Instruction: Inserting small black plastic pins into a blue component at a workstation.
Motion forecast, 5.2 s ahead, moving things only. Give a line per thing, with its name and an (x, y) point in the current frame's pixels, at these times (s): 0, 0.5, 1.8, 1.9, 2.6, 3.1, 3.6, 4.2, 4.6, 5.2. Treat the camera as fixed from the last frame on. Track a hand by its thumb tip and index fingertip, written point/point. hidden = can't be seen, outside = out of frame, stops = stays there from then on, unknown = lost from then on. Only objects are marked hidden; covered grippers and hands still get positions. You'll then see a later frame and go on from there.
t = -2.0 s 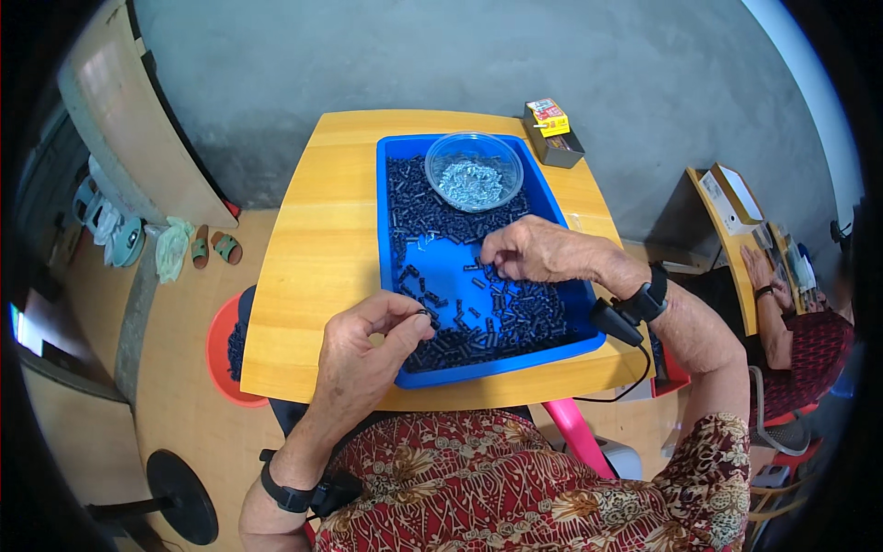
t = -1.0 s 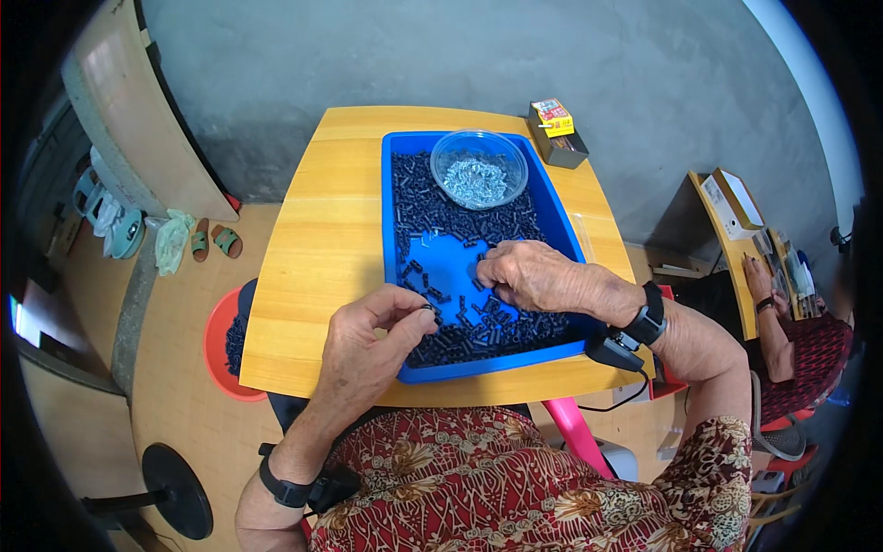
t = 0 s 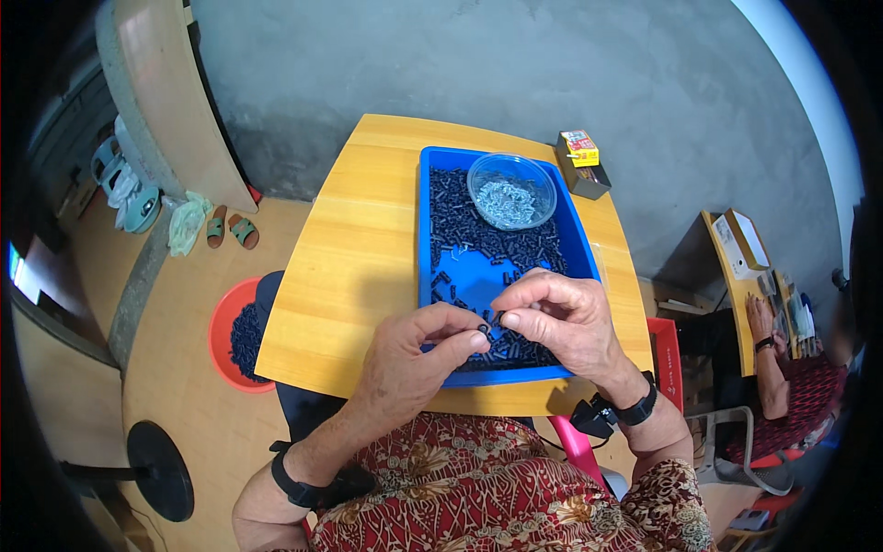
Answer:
left hand: (481, 339)/(479, 335) (480, 343)/(478, 334) (477, 329)/(481, 322) (476, 327)/(480, 323) (479, 329)/(484, 328) (473, 327)/(477, 326) (467, 325)/(473, 324) (206, 278)/(206, 279) (207, 287)/(208, 284) (261, 244)/(259, 228)
right hand: (506, 321)/(501, 307) (505, 326)/(504, 318) (484, 335)/(494, 299) (483, 337)/(493, 301) (484, 333)/(503, 328) (479, 335)/(496, 329) (471, 336)/(487, 322) (624, 259)/(627, 250) (681, 286)/(682, 286) (586, 365)/(587, 363)

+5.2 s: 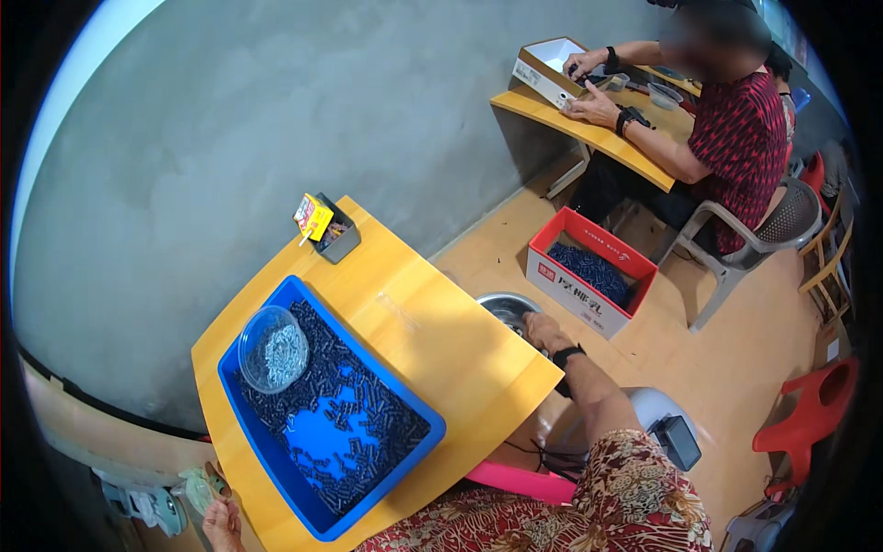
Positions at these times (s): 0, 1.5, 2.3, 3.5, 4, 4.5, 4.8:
steel bowl of dark plastic parts: (508, 315) (505, 323) (497, 314) (530, 219) (525, 200) (522, 206) (536, 219)
left hand: (222, 505)/(214, 494) (232, 511)/(231, 505) (234, 503)/(235, 498) (236, 505)/(243, 505) stops
right hand: (525, 330)/(527, 326) (517, 355)/(522, 349) (523, 352)/(523, 356) (549, 267)/(550, 269) (550, 251)/(548, 253) (546, 252)/(544, 256) (559, 263)/(558, 268)

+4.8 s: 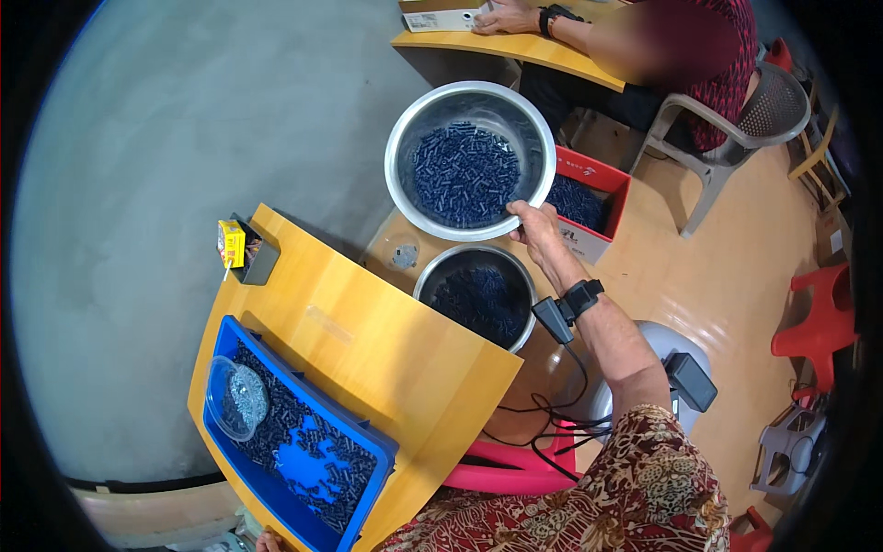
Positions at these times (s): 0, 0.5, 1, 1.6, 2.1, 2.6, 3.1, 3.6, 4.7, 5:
steel bowl of dark plastic parts: (470, 161) (470, 195) (448, 207) (486, 208) (482, 205) (487, 199) (434, 142) (254, 315) (263, 422) (266, 424)
left hand: (272, 538)/(276, 539) (269, 538)/(278, 541) (268, 537)/(277, 539) (270, 532)/(278, 533) (268, 538)/(276, 538) (270, 538)/(274, 536) (245, 548)/(243, 543) (250, 524)/(249, 491) (328, 505)/(310, 476) (335, 501)/(314, 467)
right hand: (510, 204)/(510, 210) (510, 232)/(511, 234) (493, 229)/(495, 233) (540, 244)/(538, 250) (536, 245)/(533, 247) (539, 244)/(536, 246) (522, 182)/(520, 187) (354, 283)/(359, 293) (345, 447)/(290, 468) (312, 397)/(281, 412)

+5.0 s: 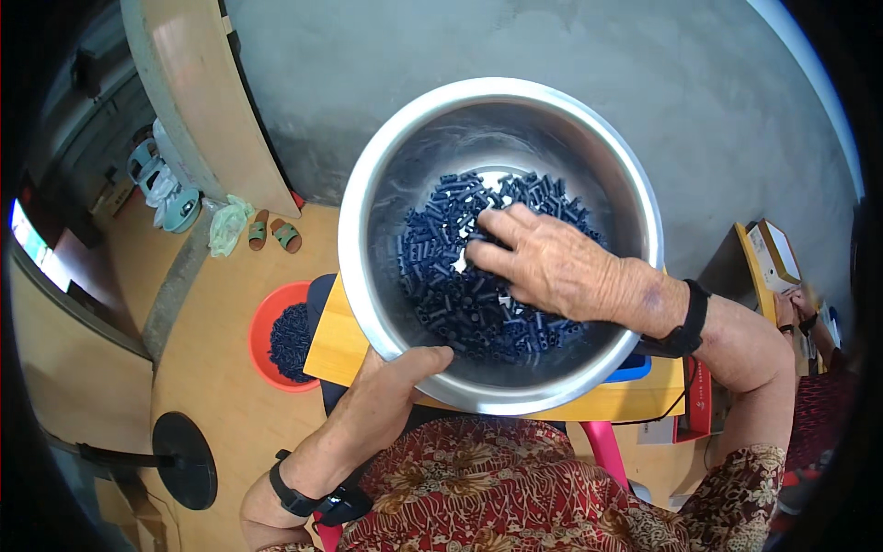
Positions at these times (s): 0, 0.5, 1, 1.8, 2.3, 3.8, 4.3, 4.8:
handful of dark plastic parts: hidden (537, 217) (546, 224) (554, 224) (554, 222) hidden hidden hidden
left hand: (450, 352)/(451, 309) (442, 353)/(444, 310) (443, 360)/(447, 316) (445, 355)/(446, 314) (443, 354)/(442, 312) (434, 352)/(434, 310) (429, 351)/(427, 309) (399, 343)/(398, 315)
right hand: (517, 279)/(487, 252) (533, 230)/(518, 223) (544, 210)/(527, 208) (553, 196)/(528, 205) (555, 189)/(527, 198) (563, 236)/(525, 231) (566, 214)/(531, 198) (644, 209)/(616, 192)

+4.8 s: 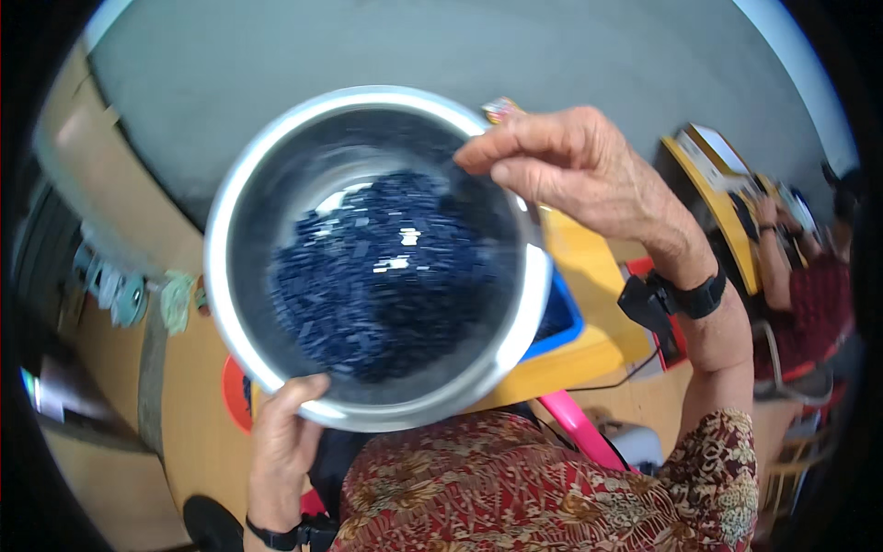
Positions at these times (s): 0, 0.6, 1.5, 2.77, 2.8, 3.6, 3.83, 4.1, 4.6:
steel bowl of dark plastic parts: (378, 258) (453, 232) (464, 216) (450, 218) (448, 218) (449, 219) (447, 220) (446, 225) (411, 248)
steel bowl of dark plastic parts: hidden (558, 330) (592, 289) (624, 272) (624, 272) (624, 272) (626, 268) (634, 253) (648, 194)
left hand: (318, 381)/(314, 352) (257, 356)/(261, 345) (252, 358)/(257, 333) (253, 361)/(259, 340) (253, 361)/(258, 341) (253, 361)/(264, 341) (257, 365)/(260, 339) (252, 373)/(257, 344) (293, 358)/(284, 348)
right hand: (508, 172)/(474, 163) (611, 352)/(612, 357) (589, 338)/(589, 340) (620, 331)/(621, 334) (620, 331)/(621, 334) (621, 331)/(621, 335) (625, 330)/(624, 334) (643, 316)/(643, 318) (687, 274)/(685, 276)

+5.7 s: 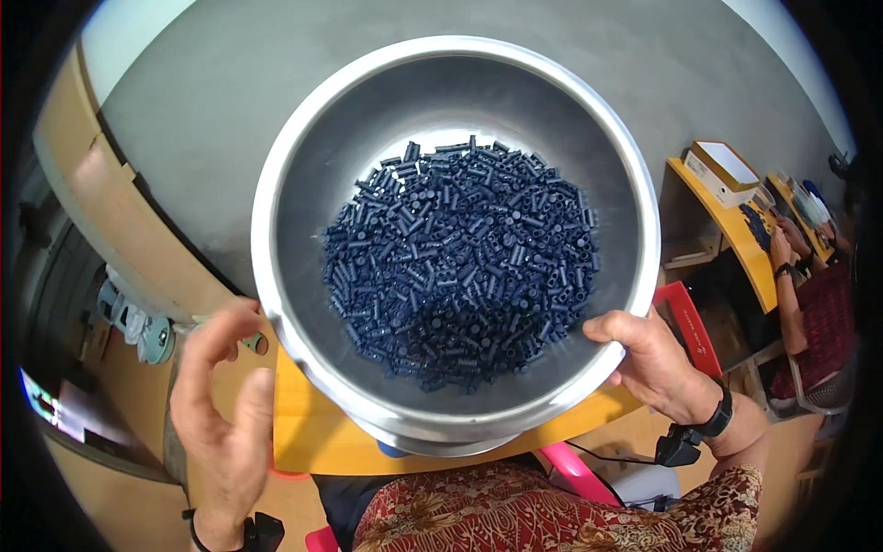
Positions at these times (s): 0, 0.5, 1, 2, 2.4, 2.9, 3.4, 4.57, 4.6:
steel bowl of dark plastic parts: (455, 239) (484, 226) (495, 235) (499, 248) (498, 251) (495, 246) (554, 165) (783, 244) (784, 249)
left hand: (271, 377)/(237, 307) (488, 340)/(498, 301) (446, 301)/(461, 277) (469, 205)/(486, 229) (464, 206)/(478, 221) (483, 217)/(474, 210) (321, 49)/(333, 11) (435, 217)/(438, 218) (455, 212)/(456, 215)
right hand: (595, 324)/(591, 325) (603, 325)/(604, 321) (625, 323)/(626, 325) (633, 318)/(627, 314) (633, 318)/(624, 313) (632, 317)/(624, 306) (699, 261)/(703, 272) (786, 312)/(787, 324) (785, 314)/(787, 325)

